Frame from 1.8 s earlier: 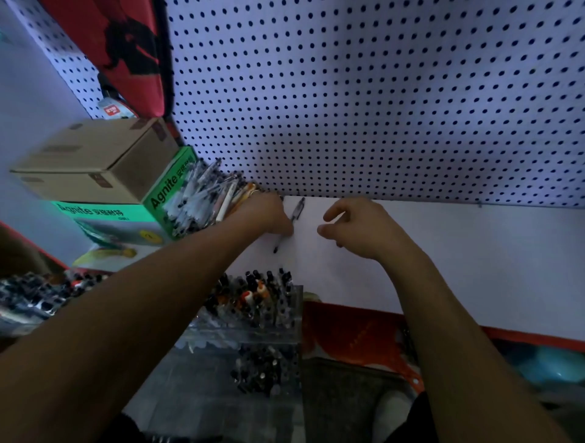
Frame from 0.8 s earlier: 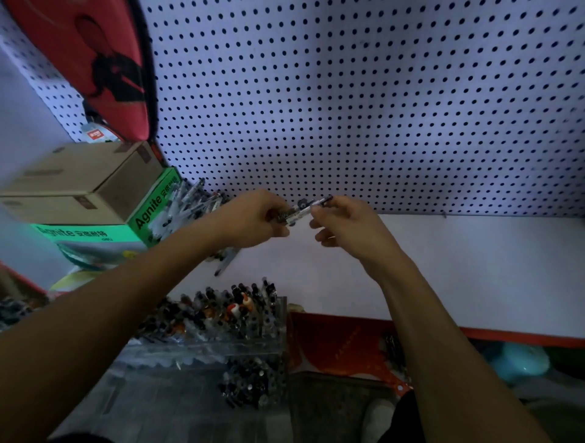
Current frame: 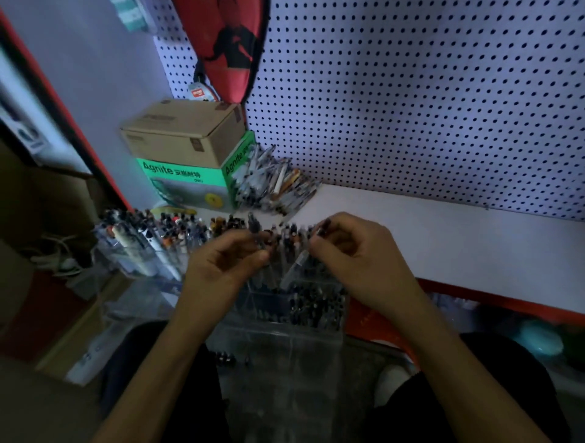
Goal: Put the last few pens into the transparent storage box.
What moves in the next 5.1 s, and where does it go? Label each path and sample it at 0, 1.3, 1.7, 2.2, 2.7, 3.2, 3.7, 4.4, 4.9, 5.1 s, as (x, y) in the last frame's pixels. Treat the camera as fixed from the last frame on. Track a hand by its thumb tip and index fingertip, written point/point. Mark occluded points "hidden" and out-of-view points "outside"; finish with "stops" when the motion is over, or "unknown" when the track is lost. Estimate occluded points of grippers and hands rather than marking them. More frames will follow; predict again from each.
clear pen with gray grip: hidden hidden hidden (319, 200) (325, 205) (340, 210) (359, 177) (354, 182) (282, 265) (282, 269)
clear pen with gray grip: hidden hidden hidden hidden (323, 210) (333, 195) (345, 177) (309, 167) (260, 284) hidden
left hand: (265, 256)/(262, 240) (278, 218)/(285, 207) (309, 193)/(313, 192) (311, 201)/(309, 199) (318, 213)/(317, 197) (330, 215)/(333, 205) (344, 186)/(340, 184) (316, 155)/(302, 105) (262, 273)/(259, 255) (264, 289)/(267, 274)
right hand: (310, 235)/(314, 242) (328, 197)/(326, 194) (340, 189)/(340, 189) (359, 196)/(362, 195) (363, 199)/(366, 195) (365, 198)/(368, 199) (377, 177)/(382, 172) (392, 154)/(382, 164) (280, 261)/(282, 258) (281, 280)/(279, 266)

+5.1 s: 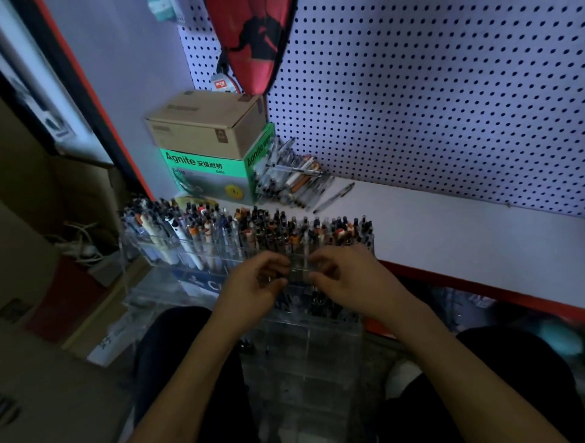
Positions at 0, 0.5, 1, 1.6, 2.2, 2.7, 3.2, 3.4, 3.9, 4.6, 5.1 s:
clear retractable pen: (335, 197) (335, 197) (335, 197) (340, 196) (346, 199) (364, 174) (393, 175) (391, 172) (318, 252) hidden hidden
clear retractable pen: hidden hidden hidden (338, 191) (346, 191) (362, 169) (377, 148) (351, 145) (281, 251) hidden hidden
left hand: (287, 279)/(291, 265) (289, 246)/(300, 232) (341, 184)/(344, 180) (334, 203)/(327, 196) (331, 199)/(331, 199) (355, 182)/(347, 184) (376, 164)/(375, 167) (359, 163)/(356, 145) (289, 263)/(288, 252) (280, 262)/(284, 252) (304, 174)/(310, 173)
right hand: (306, 271)/(303, 257) (340, 226)/(334, 224) (370, 170)/(369, 172) (385, 195)/(385, 194) (393, 201)/(390, 200) (394, 177)/(391, 180) (408, 153)/(406, 156) (417, 146)/(412, 144) (323, 240)/(323, 236) (319, 247)/(314, 240) (350, 166)/(346, 168)

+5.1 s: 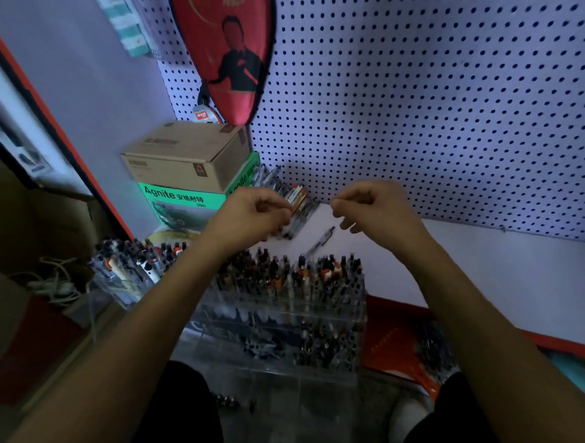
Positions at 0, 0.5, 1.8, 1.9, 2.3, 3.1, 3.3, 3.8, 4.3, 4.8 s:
clear pen with black tip: (319, 243) (319, 243) (363, 239) (367, 232) (376, 195) (285, 322) hidden hidden hidden hidden
clear pen with black tip: hidden hidden (330, 227) (331, 227) (335, 185) (255, 312) hidden hidden hidden hidden
left hand: (286, 211)/(292, 209) (294, 219)/(295, 222) (330, 223)/(327, 227) (329, 223)/(326, 222) (335, 185)/(343, 186) (263, 324)/(260, 316) (260, 324)/(259, 313) (264, 333)/(267, 323) (247, 247)/(251, 239) (261, 189)/(264, 191)
right hand: (334, 201)/(330, 204) (316, 231)/(310, 232) (358, 228)/(358, 225) (363, 227)/(362, 221) (370, 192)/(375, 184) (283, 319)/(295, 324) (281, 328)/(279, 314) (288, 327)/(285, 313) (298, 258)/(297, 255) (298, 199)/(295, 200)

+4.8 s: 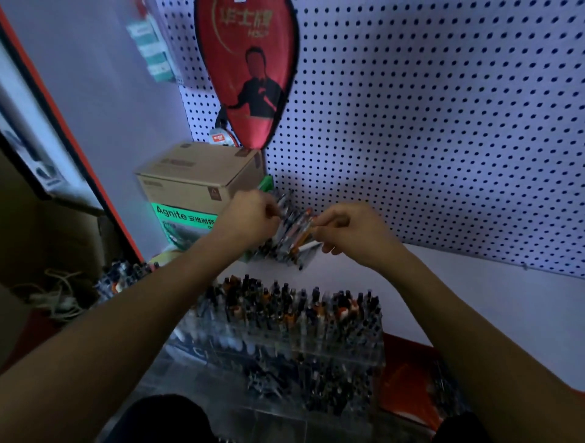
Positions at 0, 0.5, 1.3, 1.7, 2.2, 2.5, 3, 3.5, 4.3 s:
clear pen with frosted grip: hidden hidden (342, 222) (341, 223) (351, 247) (334, 347) (279, 418) hidden hidden
clear pen with frosted grip: hidden hidden hidden hidden (300, 246) (272, 339) hidden hidden hidden
left hand: (275, 216)/(278, 218) (262, 211)/(258, 210) (264, 222)/(262, 214) (269, 207)/(268, 200) (307, 264)/(304, 232) (273, 360)/(268, 329) (274, 377)/(275, 351) (266, 395)/(269, 392) (263, 408)/(248, 440)
right hand: (315, 229)/(312, 231) (328, 231)/(325, 230) (342, 214)/(337, 223) (338, 217)/(334, 227) (352, 235)/(345, 240) (324, 348)/(329, 344) (295, 379)/(292, 365) (292, 383)/(290, 376) (305, 431)/(302, 412)

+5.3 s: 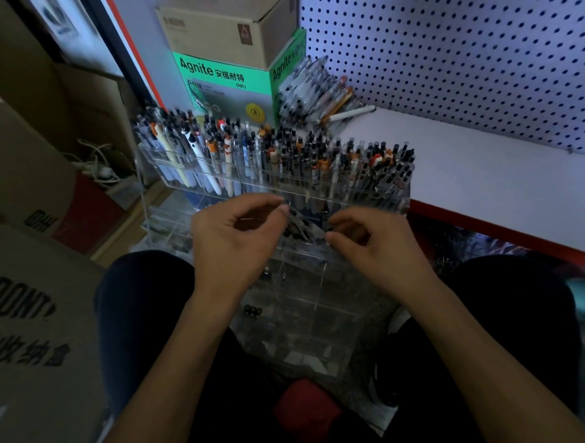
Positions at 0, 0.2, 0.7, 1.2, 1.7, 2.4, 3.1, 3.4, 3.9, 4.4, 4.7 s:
bunch of black-topped pens: (305, 225) (305, 225) (303, 223) (305, 220) (309, 219) (326, 229) stops
left hand: (282, 206)/(283, 196) (296, 212)/(299, 205) (304, 221)/(293, 198) (305, 230)/(293, 201) (312, 234)/(305, 206) (293, 219)/(306, 202) (328, 84)/(338, 78) (312, 80)/(313, 88) (314, 87)/(310, 79) (315, 80)/(316, 76) (317, 79)/(315, 74)
right hand: (325, 233)/(325, 220) (326, 213)/(326, 204) (323, 240)/(331, 210) (324, 221)/(318, 209) (327, 216)/(322, 211) (346, 220)/(346, 201) (380, 68)/(383, 60) (369, 82)/(372, 76) (365, 81)/(369, 76) (368, 82)/(370, 79) (374, 76)/(376, 73)

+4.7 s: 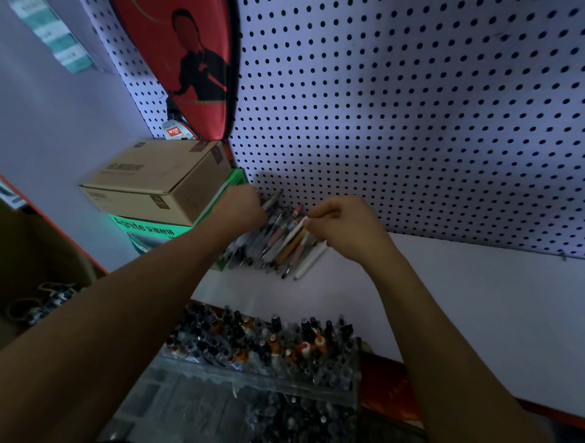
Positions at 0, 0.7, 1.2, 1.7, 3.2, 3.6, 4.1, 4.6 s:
translucent gel pen: hidden (266, 239) (265, 364) (191, 412) hidden hidden hidden hidden
translucent gel pen: hidden (278, 247) (281, 376) outside hidden hidden hidden hidden
left hand: (257, 215)/(249, 216) (276, 242)/(280, 250) (285, 380)/(278, 397) (206, 415)/(208, 409) (238, 238)/(243, 236) (239, 231)/(238, 228) (274, 248)/(277, 247) (229, 228)/(231, 219)
right hand: (304, 219)/(305, 216) (334, 253)/(341, 257) (286, 336)/(286, 331) (237, 428)/(240, 410) (276, 243)/(276, 240) (295, 239)/(295, 234) (299, 215)/(296, 233) (309, 218)/(306, 235)

